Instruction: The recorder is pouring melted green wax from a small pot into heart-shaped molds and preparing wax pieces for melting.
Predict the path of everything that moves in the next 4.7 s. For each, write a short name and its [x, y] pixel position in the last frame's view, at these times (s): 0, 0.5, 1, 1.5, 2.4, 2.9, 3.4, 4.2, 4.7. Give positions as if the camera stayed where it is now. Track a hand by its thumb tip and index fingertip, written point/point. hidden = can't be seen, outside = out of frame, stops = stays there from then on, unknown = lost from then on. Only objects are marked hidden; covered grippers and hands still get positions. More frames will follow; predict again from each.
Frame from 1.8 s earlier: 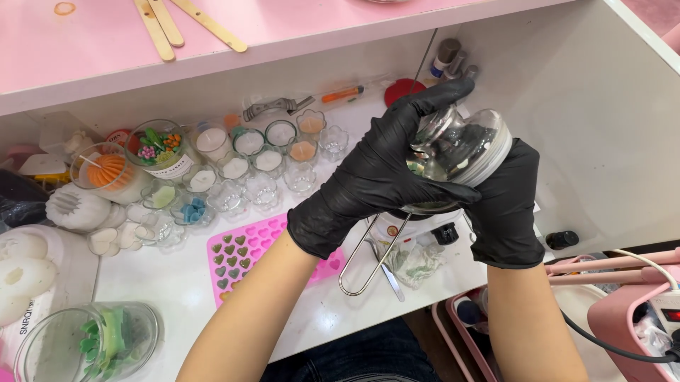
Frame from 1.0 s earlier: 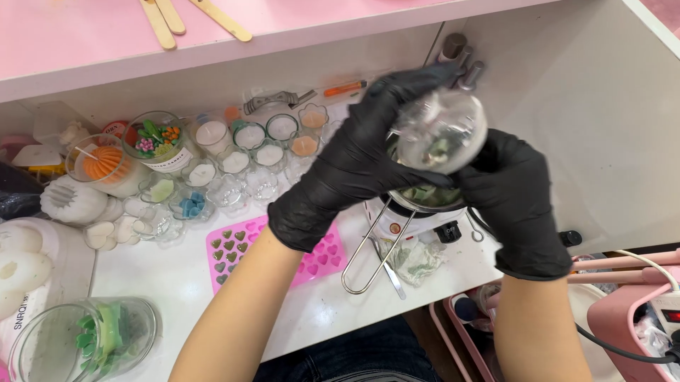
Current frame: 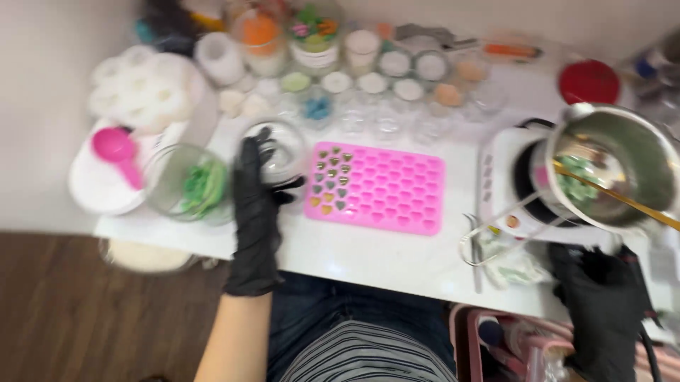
clear glass jar lid: [274, 152] [268, 146] [248, 142] [252, 148] [287, 143] stops
left hand: [249, 152]/[265, 139] [257, 147]/[252, 146] [244, 153]/[227, 152] [235, 172]/[246, 155] [228, 203]/[220, 179] [278, 269]/[289, 243] [278, 293]/[290, 276] [313, 299]/[313, 304] [316, 299]/[318, 309]
right hand: [554, 257]/[564, 264] [572, 258]/[569, 261] [564, 269]/[568, 272] [571, 271]/[559, 274] unknown

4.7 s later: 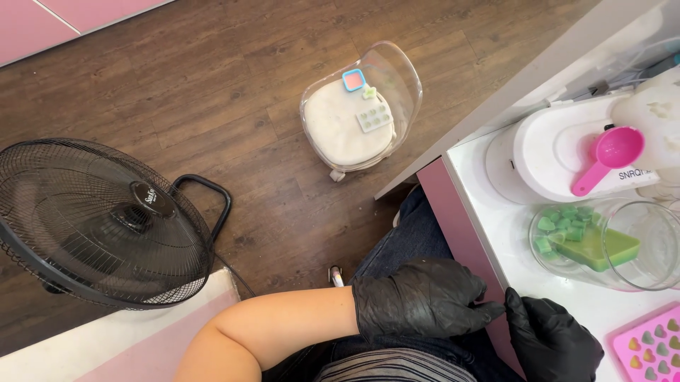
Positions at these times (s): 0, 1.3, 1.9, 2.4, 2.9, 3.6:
glass jar with green wax pieces: [603, 240] [603, 240] [610, 211] [578, 237] [602, 229] [613, 209]
left hand: [496, 317]/[457, 312] [496, 313]/[487, 294] [560, 254]/[592, 203] [519, 246]/[544, 223] [537, 247]/[571, 228] [587, 298]/[649, 305]
right hand: [512, 297]/[522, 302] [494, 293]/[503, 279] [496, 278]/[499, 274] [491, 278]/[497, 259] [490, 278]/[490, 266] [500, 359]/[502, 357]

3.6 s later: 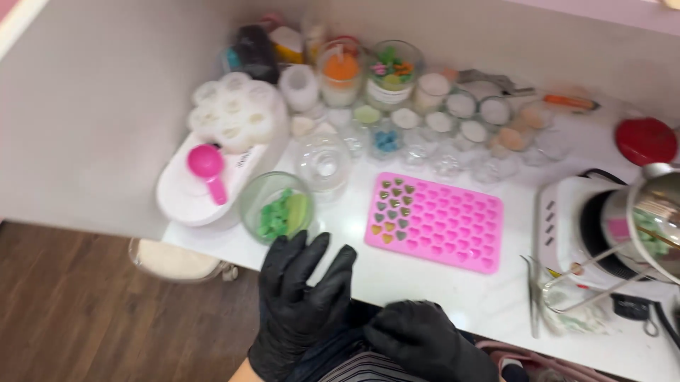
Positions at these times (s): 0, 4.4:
left hand: [344, 262]/[343, 252] [371, 199]/[388, 190]
right hand: [373, 339]/[379, 333] outside

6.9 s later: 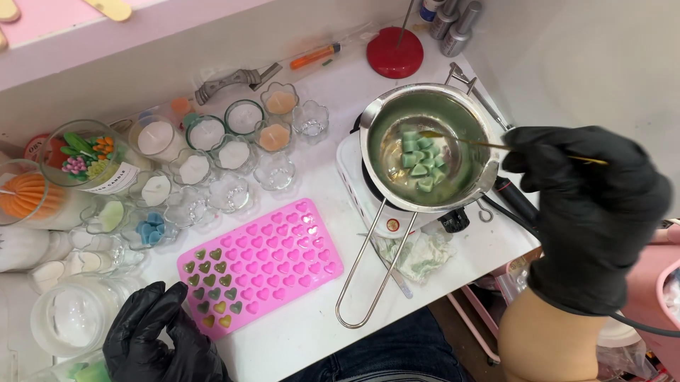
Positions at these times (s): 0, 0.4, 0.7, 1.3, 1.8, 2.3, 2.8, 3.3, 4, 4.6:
long gold spoon: [504, 147] [516, 174] [503, 185] [485, 178] [458, 173] [499, 164] [490, 156] [500, 152] [490, 142] [523, 195]
left hand: [172, 314]/[174, 303] [178, 316]/[179, 298] [176, 311]/[178, 299] [168, 307]/[177, 299] [171, 304]/[179, 291] [170, 299]/[169, 295] [169, 308]/[157, 301] [132, 339]/[144, 306] [152, 329]/[188, 321] [154, 333]/[163, 300]
right hand: [532, 151]/[542, 145] [549, 173]/[564, 168] [520, 181]/[550, 172] [478, 182]/[503, 170] [468, 183]/[477, 174] [518, 167]/[545, 163] [487, 165]/[501, 161] [524, 154]/[536, 145] [517, 145]/[524, 139] [574, 176]/[566, 174]

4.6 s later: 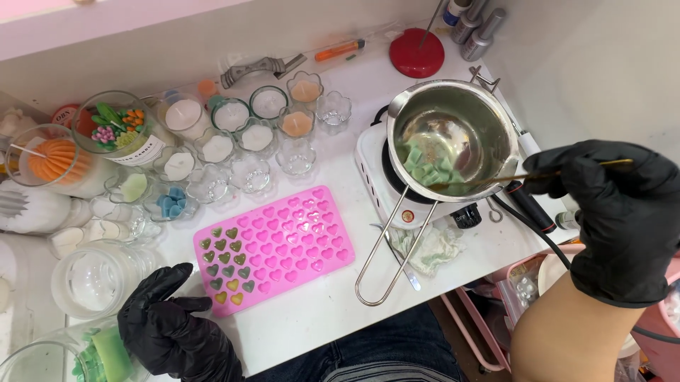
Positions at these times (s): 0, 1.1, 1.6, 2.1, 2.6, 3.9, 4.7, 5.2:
long gold spoon: [526, 176] [503, 146] [519, 157] [521, 156] [491, 157] [481, 158] [484, 148] [487, 156]
left hand: [163, 307]/[168, 278] [169, 305]/[186, 289] [163, 307]/[178, 288] [161, 306]/[174, 284] [164, 303]/[180, 288] [168, 320]/[185, 298] [164, 316]/[157, 295] [179, 308]/[178, 290]
right hand: [576, 157]/[568, 156] [524, 148]/[534, 136] [558, 140]/[564, 133] [554, 133]/[548, 138] [517, 149]/[525, 141] [501, 164]/[499, 153] [495, 159]/[495, 147] [509, 162]/[515, 158]

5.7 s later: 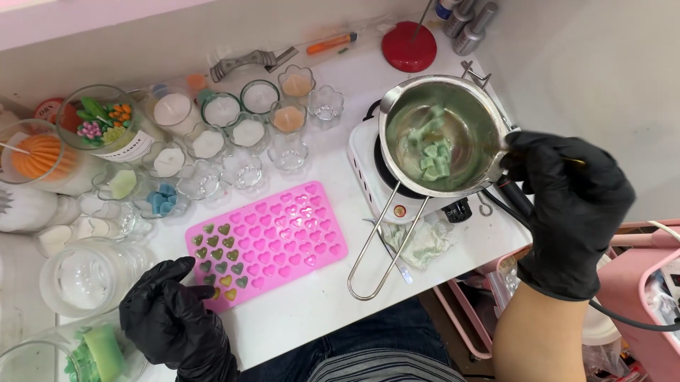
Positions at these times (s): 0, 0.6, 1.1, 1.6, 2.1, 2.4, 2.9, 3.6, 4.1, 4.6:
glass jar with green wax pieces: [70, 357] [70, 357] [70, 357] [70, 357] [70, 357] [70, 357] [70, 357] [120, 358] outside [261, 309]
long gold spoon: [508, 150] [517, 159] [474, 159] [474, 159] [474, 159] hidden hidden hidden hidden hidden
left hand: [179, 281]/[190, 285] [190, 285]/[193, 277] [190, 296]/[193, 299] [181, 299]/[184, 287] [165, 308]/[170, 269] outside/[143, 280] outside/[212, 305] [186, 346]/outside outside [244, 345]/[226, 293]
right hand: [534, 156]/[540, 149] [558, 158]/[558, 153] [498, 211]/[509, 192] [442, 256]/[454, 240] [483, 243]/[499, 231] [425, 271]/[433, 268] [323, 310]/[330, 307] [313, 339]/[308, 332] [287, 302]/[269, 250] [305, 261]/[301, 244]

